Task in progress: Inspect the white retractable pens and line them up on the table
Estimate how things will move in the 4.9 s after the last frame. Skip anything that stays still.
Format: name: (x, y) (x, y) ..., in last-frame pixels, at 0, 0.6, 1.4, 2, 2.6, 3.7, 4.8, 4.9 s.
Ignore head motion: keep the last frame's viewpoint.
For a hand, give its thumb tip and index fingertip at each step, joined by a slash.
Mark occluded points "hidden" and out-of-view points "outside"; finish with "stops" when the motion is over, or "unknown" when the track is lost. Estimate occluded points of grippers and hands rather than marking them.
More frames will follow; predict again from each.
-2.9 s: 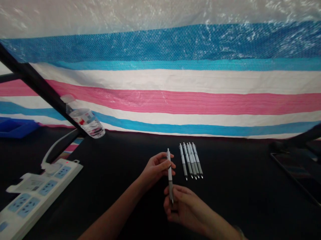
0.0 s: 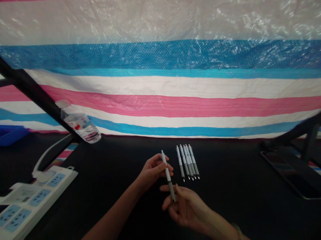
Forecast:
white pen with gray grip: (169, 177) (168, 174) (167, 174) (168, 179) (168, 177) (165, 171) (172, 165) (173, 165)
left hand: (168, 164)/(167, 161) (166, 162)/(166, 158) (167, 164)/(166, 162) (170, 165)/(167, 155) (169, 164)/(164, 153) (165, 159)/(160, 147) (172, 173)/(178, 168) (171, 172)/(179, 166)
right hand: (172, 187)/(164, 191) (172, 187)/(170, 197) (173, 190)/(174, 195) (171, 189)/(167, 197) (173, 190)/(168, 197) (172, 190)/(170, 198) (177, 182)/(176, 184) (177, 182)/(176, 185)

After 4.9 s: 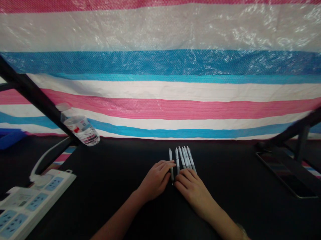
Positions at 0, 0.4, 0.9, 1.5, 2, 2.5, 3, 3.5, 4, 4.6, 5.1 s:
white pen with gray grip: (178, 165) (191, 169) (180, 181) (166, 177) (169, 177) stops
left hand: (169, 174)/(178, 167) (164, 166)/(168, 156) (167, 162)/(165, 154) (163, 160)/(164, 157) (168, 166)/(170, 163) (170, 166)/(170, 165) (169, 164)/(169, 163) stops
right hand: (175, 183)/(175, 186) (195, 176)/(191, 171) (190, 205)/(186, 215) (174, 201)/(174, 194) (172, 192)/(169, 206) (170, 194)/(172, 207) (171, 184)/(167, 196) (171, 191)/(167, 192) (171, 191)/(166, 196) (171, 192)/(166, 194) (171, 192)/(168, 194)

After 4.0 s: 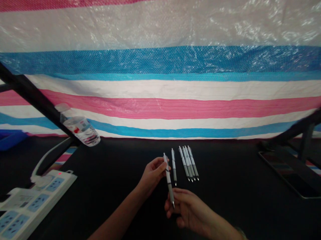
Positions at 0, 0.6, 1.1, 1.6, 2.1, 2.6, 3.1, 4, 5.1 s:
white pen with gray grip: (169, 180) (169, 179) (169, 180) (168, 179) (168, 179) (164, 175) (165, 176) (168, 178) (168, 176)
left hand: (169, 163)/(169, 161) (169, 162)/(169, 160) (169, 163)/(168, 161) (168, 162)/(168, 161) (165, 160)/(165, 158) (156, 155)/(156, 152) (157, 155)/(157, 153) (166, 162)/(165, 162) (165, 162)/(165, 160)
right hand: (171, 191)/(167, 197) (172, 193)/(167, 195) (172, 193)/(168, 194) (171, 192)/(165, 198) (171, 197)/(172, 199) (171, 202)/(174, 202) (170, 201)/(175, 201) (173, 186)/(167, 195) (173, 188)/(170, 198)

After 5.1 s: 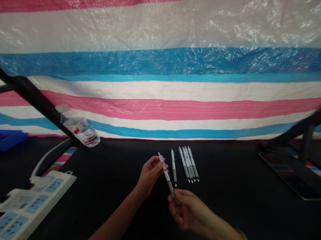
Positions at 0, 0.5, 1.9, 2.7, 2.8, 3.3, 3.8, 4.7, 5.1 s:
white pen with gray grip: (168, 177) (168, 177) (167, 178) (167, 177) (167, 176) (167, 176) (170, 167) stops
left hand: (165, 163)/(164, 161) (165, 162)/(164, 161) (167, 166)/(160, 153) (168, 166)/(161, 152) (169, 166)/(161, 153) (168, 165)/(161, 153) (167, 165)/(161, 149) (176, 187)/(179, 176) (173, 176)/(178, 172)
right hand: (173, 189)/(170, 200) (173, 185)/(169, 199) (174, 208)/(166, 205) (182, 187)/(179, 191) (182, 186)/(179, 189) (183, 184)/(179, 187) (182, 183)/(179, 187) (189, 187)/(178, 177) (181, 184)/(181, 187)

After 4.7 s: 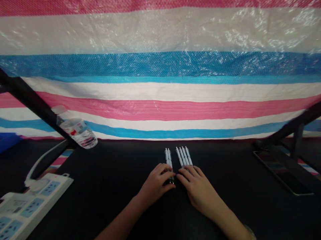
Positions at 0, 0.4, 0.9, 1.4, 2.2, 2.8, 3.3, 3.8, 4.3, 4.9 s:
white pen with gray grip: (181, 163) (181, 169) (191, 167) (168, 176) stops
left hand: (174, 187)/(177, 176) (171, 175)/(175, 172) (166, 167)/(165, 160) (161, 161)/(164, 165) (162, 161)/(165, 161) stops
right hand: (187, 186)/(175, 177) (179, 184)/(178, 187) (200, 174)/(203, 172) (171, 192)/(167, 189) (174, 184)/(168, 196) (171, 187)/(171, 194) (171, 190)/(171, 194) (171, 188)/(170, 195) (171, 188)/(170, 193) (170, 190)/(175, 195)

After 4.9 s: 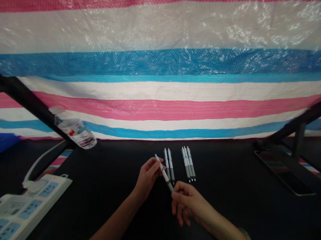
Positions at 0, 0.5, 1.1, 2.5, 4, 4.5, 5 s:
white pen with gray grip: (167, 179) (166, 178) (160, 173) (167, 178) (167, 177) stops
left hand: (161, 161)/(163, 162) (159, 160)/(161, 161) (148, 154)/(149, 154) (161, 164)/(162, 163) stops
right hand: (170, 191)/(174, 196) (169, 195)/(176, 195) (169, 199)/(176, 197) (174, 183)/(171, 195) (175, 180)/(171, 192) (172, 184)/(174, 193) (172, 186)/(175, 197)

